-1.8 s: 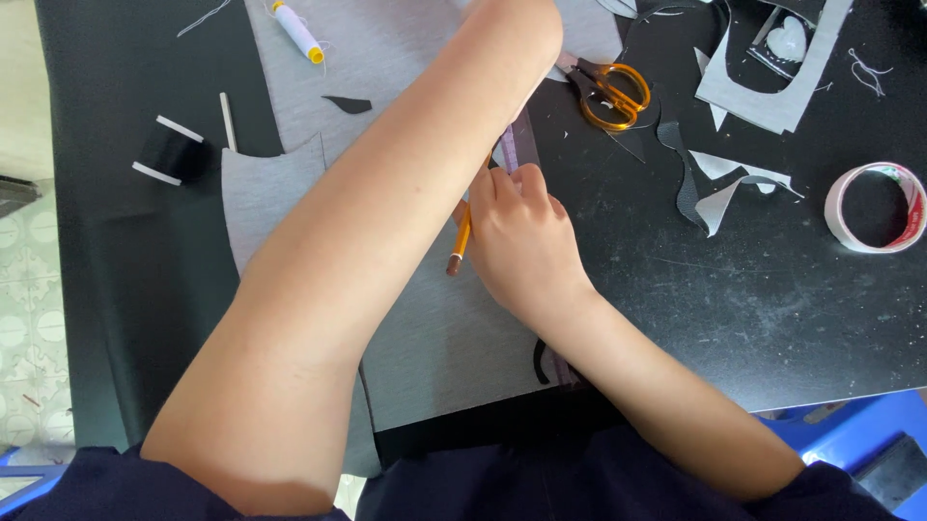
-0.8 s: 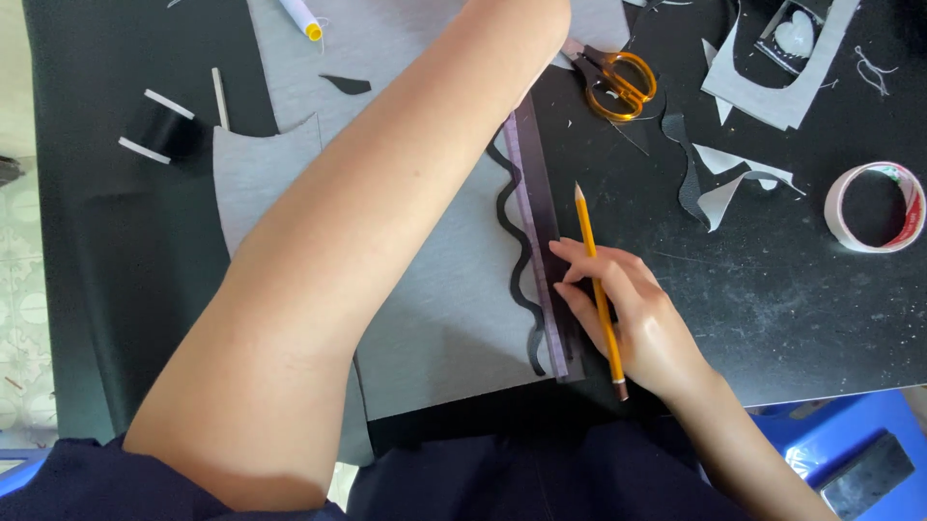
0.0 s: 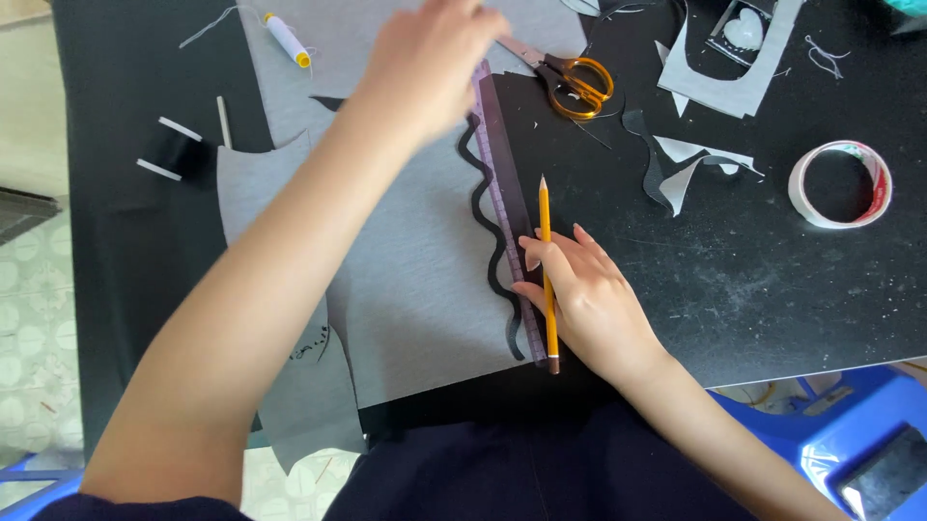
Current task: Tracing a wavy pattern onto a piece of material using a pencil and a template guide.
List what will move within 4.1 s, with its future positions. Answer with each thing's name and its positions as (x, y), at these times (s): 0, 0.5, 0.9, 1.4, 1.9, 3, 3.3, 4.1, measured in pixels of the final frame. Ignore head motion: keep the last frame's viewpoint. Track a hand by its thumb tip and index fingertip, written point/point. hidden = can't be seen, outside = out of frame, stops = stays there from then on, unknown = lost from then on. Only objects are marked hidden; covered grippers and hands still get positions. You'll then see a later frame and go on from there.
yellow-orange pencil: (549, 275) (547, 275) (519, 231) (329, 169) (340, 158) (379, 129) (382, 129) (385, 146)
left hand: (457, 80)/(490, 55) (511, 231)/(551, 224) (493, 189)/(511, 182) (392, 139)/(389, 126) (407, 139)/(399, 127) (440, 126)/(434, 117) (443, 126)/(439, 120) (439, 144)/(441, 141)
right hand: (520, 286)/(530, 258) (523, 290)/(534, 269) (517, 291)/(521, 220) (490, 158)/(485, 127) (481, 155)/(475, 129) stops

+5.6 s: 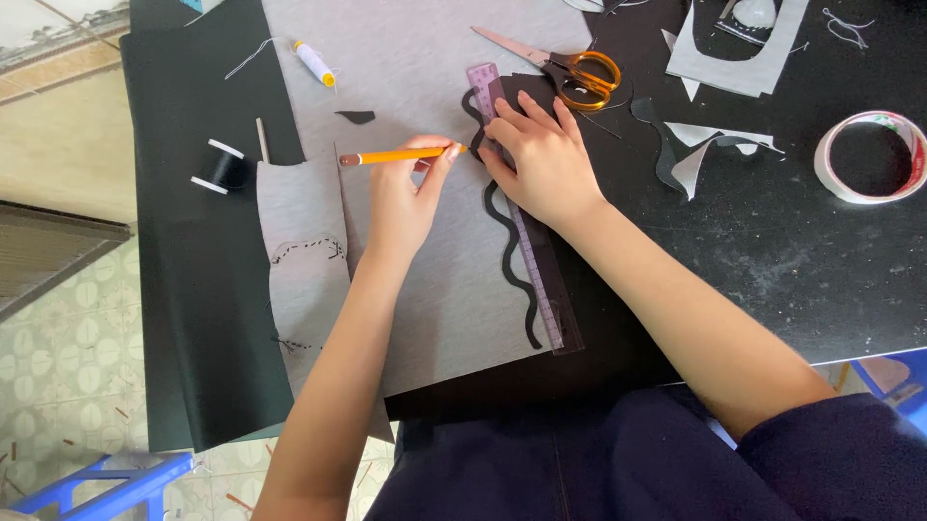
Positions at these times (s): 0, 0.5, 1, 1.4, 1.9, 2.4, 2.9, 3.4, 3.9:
yellow-orange pencil: (406, 153) (407, 150) (419, 129) (419, 127) (414, 136) (409, 148) (411, 162) (418, 168) (434, 171)
left hand: (452, 151)/(456, 147) (450, 143)/(455, 142) (462, 124)/(469, 122) (462, 125)/(467, 123) (457, 132)/(464, 132) (452, 146)/(457, 144) (454, 159)/(458, 156) (461, 168)/(463, 165) (472, 172)/(475, 168)

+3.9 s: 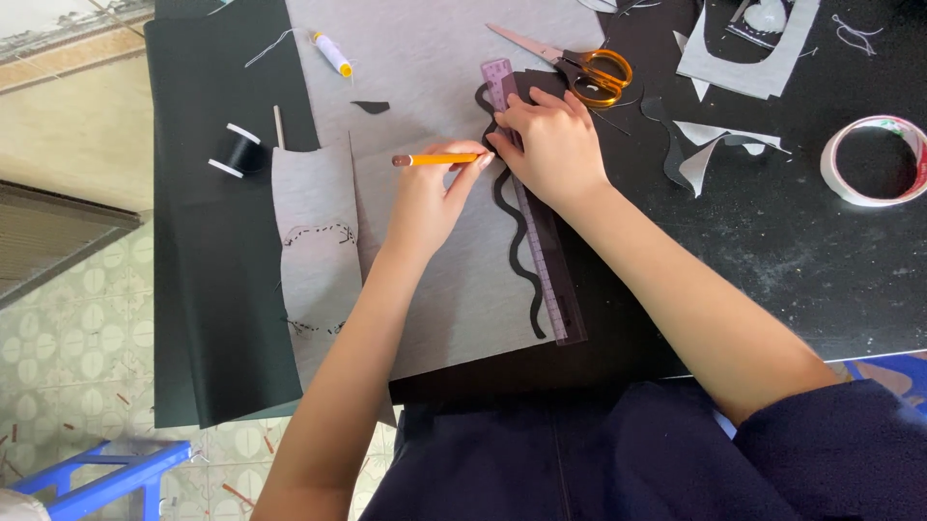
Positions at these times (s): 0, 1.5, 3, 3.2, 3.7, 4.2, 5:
yellow-orange pencil: (446, 158) (446, 175) (445, 175) (446, 176) (446, 176) (446, 179) (438, 204)
left hand: (483, 160)/(486, 156) (487, 178)/(493, 171) (489, 181)/(491, 157) (488, 182)/(491, 158) (489, 183)/(491, 158) (488, 182)/(493, 163) (479, 200)/(484, 181)
right hand: (496, 140)/(502, 125) (495, 128)/(495, 116) (530, 191)/(516, 167) (531, 191)/(516, 168) (527, 191)/(510, 172) (528, 194)/(506, 188) (527, 194)/(506, 188)

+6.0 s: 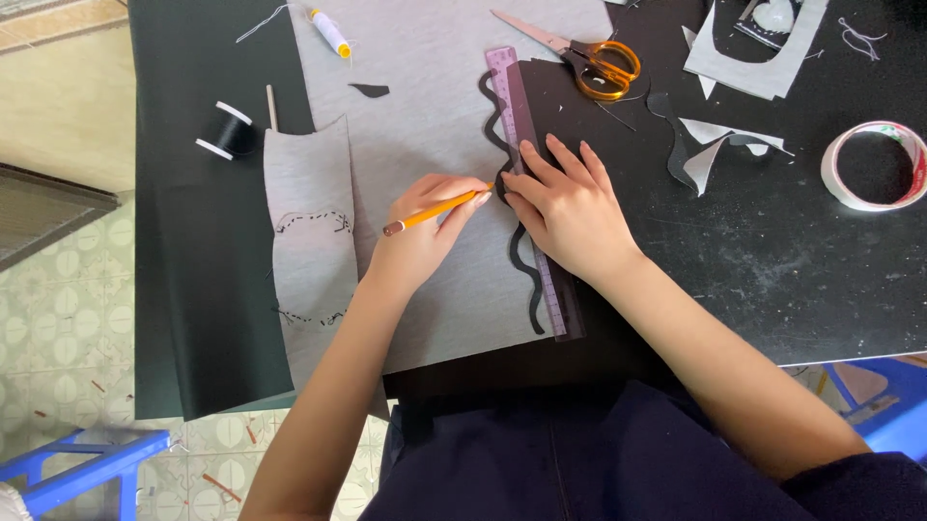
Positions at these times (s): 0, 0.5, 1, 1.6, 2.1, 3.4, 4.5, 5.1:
yellow-orange pencil: (439, 208) (444, 221) (448, 234) (443, 212) (445, 209) (456, 228) (466, 249) (458, 269)
left hand: (480, 203)/(487, 184) (483, 216)/(490, 198) (485, 228)/(494, 212) (481, 204)/(488, 186) (483, 203)/(489, 183) (491, 224)/(496, 206) (504, 241)/(514, 229) (499, 258)/(510, 247)

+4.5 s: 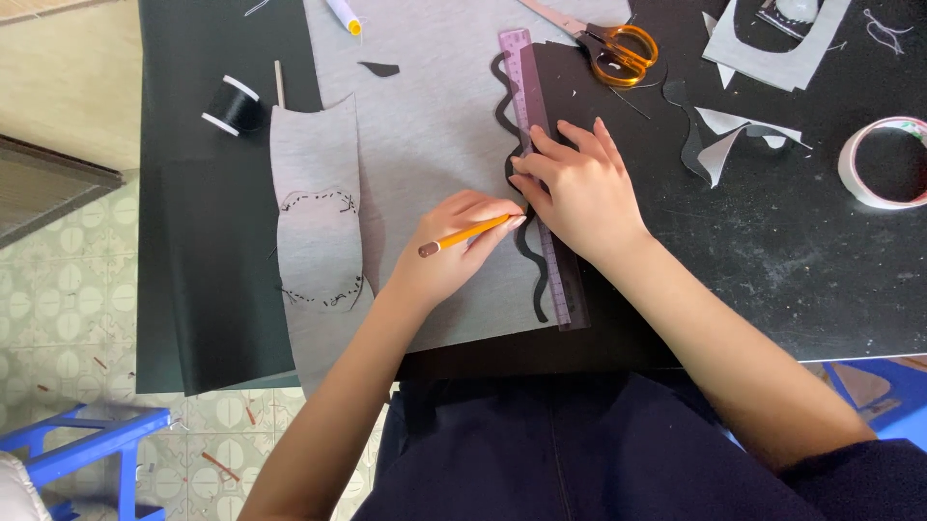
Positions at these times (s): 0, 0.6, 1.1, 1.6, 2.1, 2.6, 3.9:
yellow-orange pencil: (472, 232) (464, 252) (460, 266) (460, 264) (461, 261) (464, 261) (473, 226)
left hand: (512, 224)/(522, 213) (505, 242)/(517, 231) (502, 256)/(512, 247) (501, 255)/(511, 248) (502, 249)/(507, 247) (505, 250)/(512, 243) (515, 218)/(520, 214)
right hand: (521, 178)/(523, 170) (520, 179)/(522, 171) (521, 176)/(520, 170) (523, 155)/(520, 133) (549, 274)/(530, 237) (543, 278)/(525, 245) (537, 281)/(527, 244)

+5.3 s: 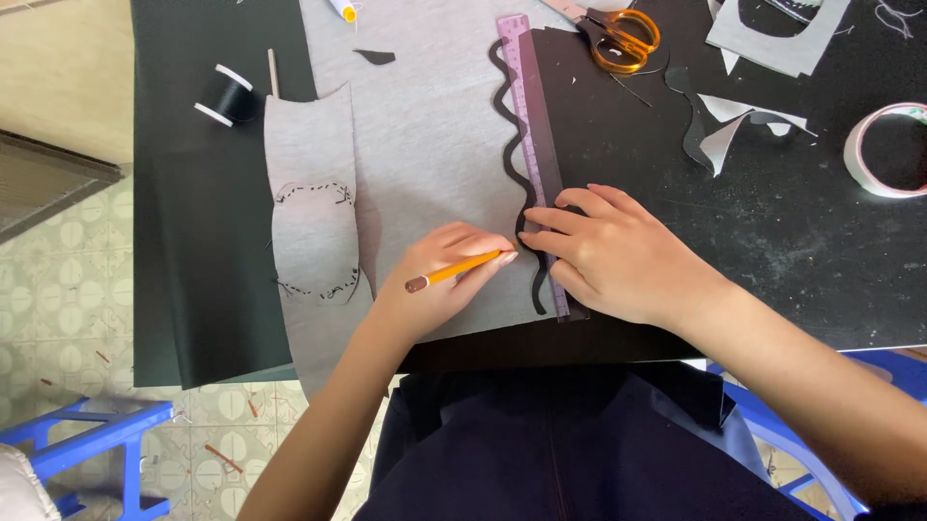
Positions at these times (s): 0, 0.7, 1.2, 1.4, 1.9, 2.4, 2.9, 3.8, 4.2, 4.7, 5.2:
yellow-orange pencil: (462, 266) (472, 279) (478, 286) (478, 292) (474, 306) (466, 304) (475, 294) (466, 310) (468, 325) (447, 339) (449, 304)
left hand: (508, 258)/(509, 261) (517, 268)/(518, 269) (521, 275)/(525, 275) (525, 282)/(529, 278) (522, 296)/(528, 288) (517, 292)/(523, 288) (525, 282)/(528, 279) (516, 303)/(522, 296) (518, 316)/(527, 309) (504, 324)/(508, 314) (503, 288)/(514, 280)
right hand: (557, 256)/(527, 236) (541, 255)/(529, 241) (541, 256)/(529, 243) (541, 255)/(529, 243) (543, 257)/(530, 244) (544, 276)/(527, 247) (541, 274)/(526, 248) (544, 277)/(527, 250) (545, 277)/(529, 249) (535, 302)/(526, 244) (545, 280)/(524, 243)

